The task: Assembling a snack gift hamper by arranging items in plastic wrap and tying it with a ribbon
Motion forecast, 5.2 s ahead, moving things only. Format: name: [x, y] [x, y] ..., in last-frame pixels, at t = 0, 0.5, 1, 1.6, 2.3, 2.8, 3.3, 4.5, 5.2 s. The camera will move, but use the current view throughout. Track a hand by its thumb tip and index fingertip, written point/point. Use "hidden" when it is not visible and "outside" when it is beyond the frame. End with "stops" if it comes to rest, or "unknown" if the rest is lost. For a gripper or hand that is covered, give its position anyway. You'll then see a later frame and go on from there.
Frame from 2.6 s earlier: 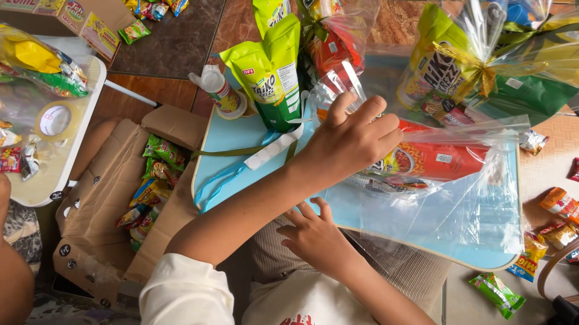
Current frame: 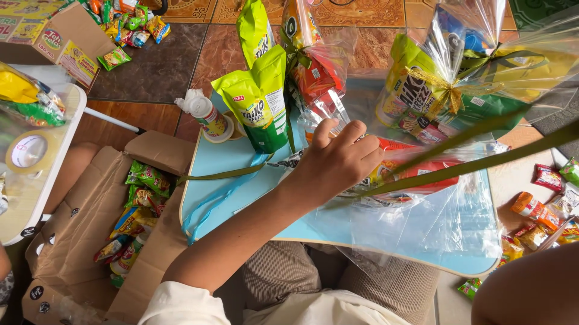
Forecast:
olive green satin ribbon: hidden [415, 116] [369, 108] [370, 137] [378, 149] [379, 153] [380, 161] [382, 148] [379, 154]
left hand: [369, 140]/[365, 157] [360, 143]/[368, 161] [362, 142]/[364, 159] [365, 141]/[366, 161] [368, 142]/[366, 161] [371, 142]/[367, 160] [370, 141]/[364, 162] [384, 148]/[388, 153] [367, 149]/[365, 171]

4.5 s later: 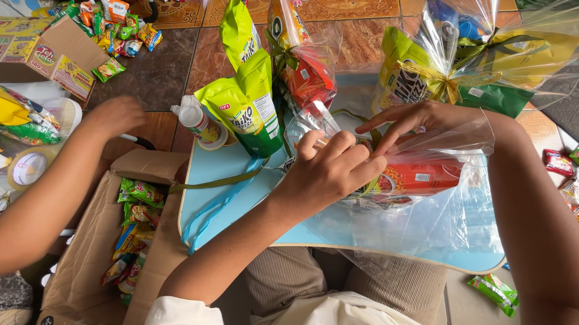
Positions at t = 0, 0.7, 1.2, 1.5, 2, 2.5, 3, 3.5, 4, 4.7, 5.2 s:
red snack bundle in clear plastic wrap: [391, 176] [388, 177] [387, 177] [385, 179] [378, 173] [360, 166] [355, 159] [356, 161] [382, 166] [388, 170] [387, 167]
olive green satin ribbon: [375, 149] [373, 155] [371, 156] [369, 158] [356, 164] [332, 159] [326, 158] [326, 156] [366, 214] [362, 207] [356, 187]
left hand: [377, 150]/[381, 155] [359, 152]/[358, 175] [355, 156]/[356, 174] [350, 153]/[354, 173] [341, 155]/[350, 154] [323, 136]/[328, 143] [320, 132]/[323, 135] [321, 133]/[323, 130] [343, 135]/[353, 143] [353, 140]/[366, 144] [353, 139]/[364, 145]
right hand: [396, 151]/[378, 162] [392, 146]/[373, 145] [385, 172]/[375, 172] [408, 173]/[386, 161] [414, 172]/[391, 163] [421, 197]/[403, 186] [411, 209]/[415, 199] [395, 211]/[390, 234] [366, 239]/[364, 238] [369, 218]/[365, 218] [371, 208]/[359, 209]

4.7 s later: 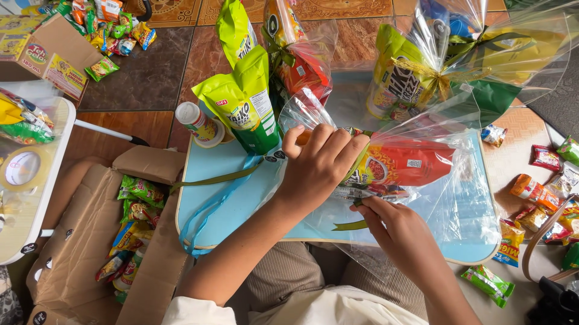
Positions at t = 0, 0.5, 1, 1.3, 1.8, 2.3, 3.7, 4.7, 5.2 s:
olive green satin ribbon: [356, 202] [350, 182] [376, 170] [371, 151] [369, 152] [370, 146] [385, 88] [382, 139] [397, 140]
left hand: [347, 136]/[360, 140] [347, 135]/[358, 141] [355, 137]/[359, 142] [348, 138]/[353, 151] [346, 140]/[353, 155] [355, 147]/[356, 152] [423, 110]/[443, 125] [376, 145]/[366, 146] [370, 146]/[356, 151]
right hand: [364, 213]/[360, 214] [366, 202]/[353, 204] [389, 162]/[377, 151] [376, 131]/[372, 126] [373, 116]/[371, 96] [382, 125]/[371, 104] [382, 131]/[385, 114] [398, 135]/[402, 114] [435, 102]/[440, 97]

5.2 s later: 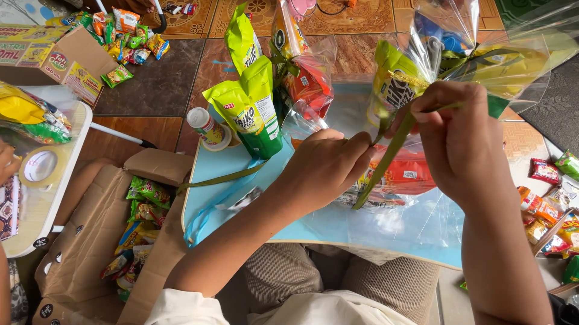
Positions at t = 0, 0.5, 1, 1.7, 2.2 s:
olive green satin ribbon: [394, 144] [373, 126] [356, 144] [360, 139] [350, 156]
left hand: [369, 151]/[356, 155] [375, 153]/[360, 159] [377, 155]/[358, 163] [383, 153]/[373, 154] [381, 160]/[369, 156]
right hand: [427, 110]/[431, 106] [379, 101]/[391, 93] [391, 144]/[373, 136] [363, 185]/[360, 175] [391, 165]/[379, 158]

